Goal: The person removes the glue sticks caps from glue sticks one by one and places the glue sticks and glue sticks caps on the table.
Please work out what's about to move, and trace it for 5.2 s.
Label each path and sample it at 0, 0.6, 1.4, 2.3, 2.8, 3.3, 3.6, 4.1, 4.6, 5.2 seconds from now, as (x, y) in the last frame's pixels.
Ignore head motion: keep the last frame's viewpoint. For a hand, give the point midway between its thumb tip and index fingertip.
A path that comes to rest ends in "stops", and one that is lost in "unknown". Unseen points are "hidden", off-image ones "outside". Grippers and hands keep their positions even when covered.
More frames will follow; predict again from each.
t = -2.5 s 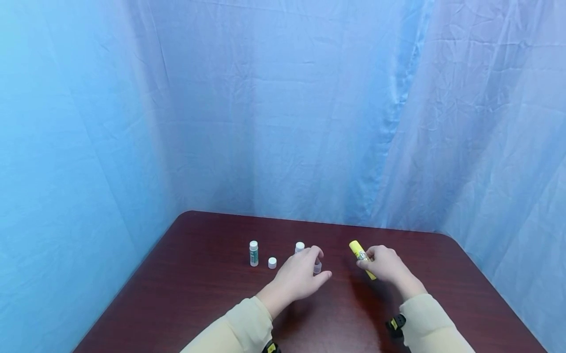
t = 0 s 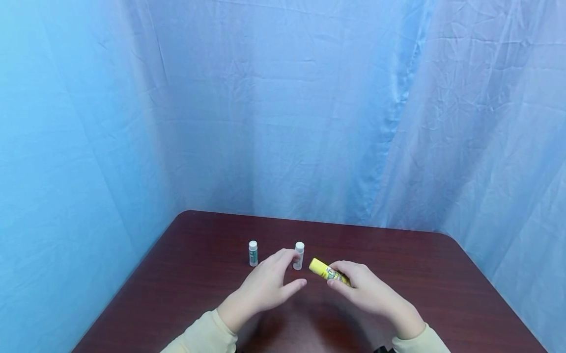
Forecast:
yellow glue stick: (333, 276) (330, 278) (327, 282) (325, 286) (325, 292) stops
yellow glue stick cap: (317, 266) (312, 270) (308, 277) (306, 283) (305, 290) stops
left hand: (304, 269) (309, 272) (312, 278) (312, 284) (312, 293) (311, 292) (310, 293) (309, 293) stops
right hand: (328, 278) (324, 278) (320, 284) (316, 287) (315, 298) stops

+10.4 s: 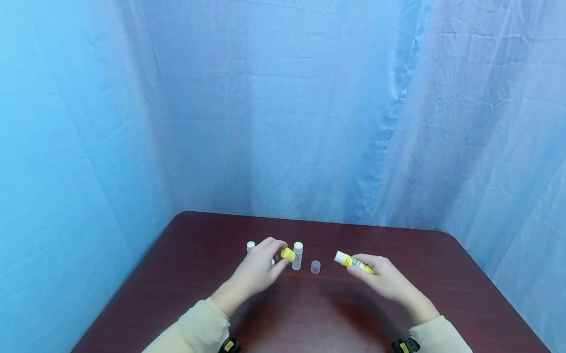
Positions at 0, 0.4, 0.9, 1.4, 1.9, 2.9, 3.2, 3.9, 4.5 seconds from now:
yellow glue stick: (354, 263) (357, 260) (357, 260) (357, 260) (357, 260) (357, 262) (357, 262) (359, 260) (362, 252)
yellow glue stick cap: (288, 255) (298, 261) (306, 269) (311, 274) (315, 279) (317, 283) stops
left hand: (290, 255) (300, 260) (308, 268) (314, 274) (315, 280) (319, 282) (319, 284) (320, 279) (317, 273)
right hand: (349, 264) (352, 262) (353, 260) (353, 261) (353, 262) (353, 264) (353, 264) (356, 259) (357, 253)

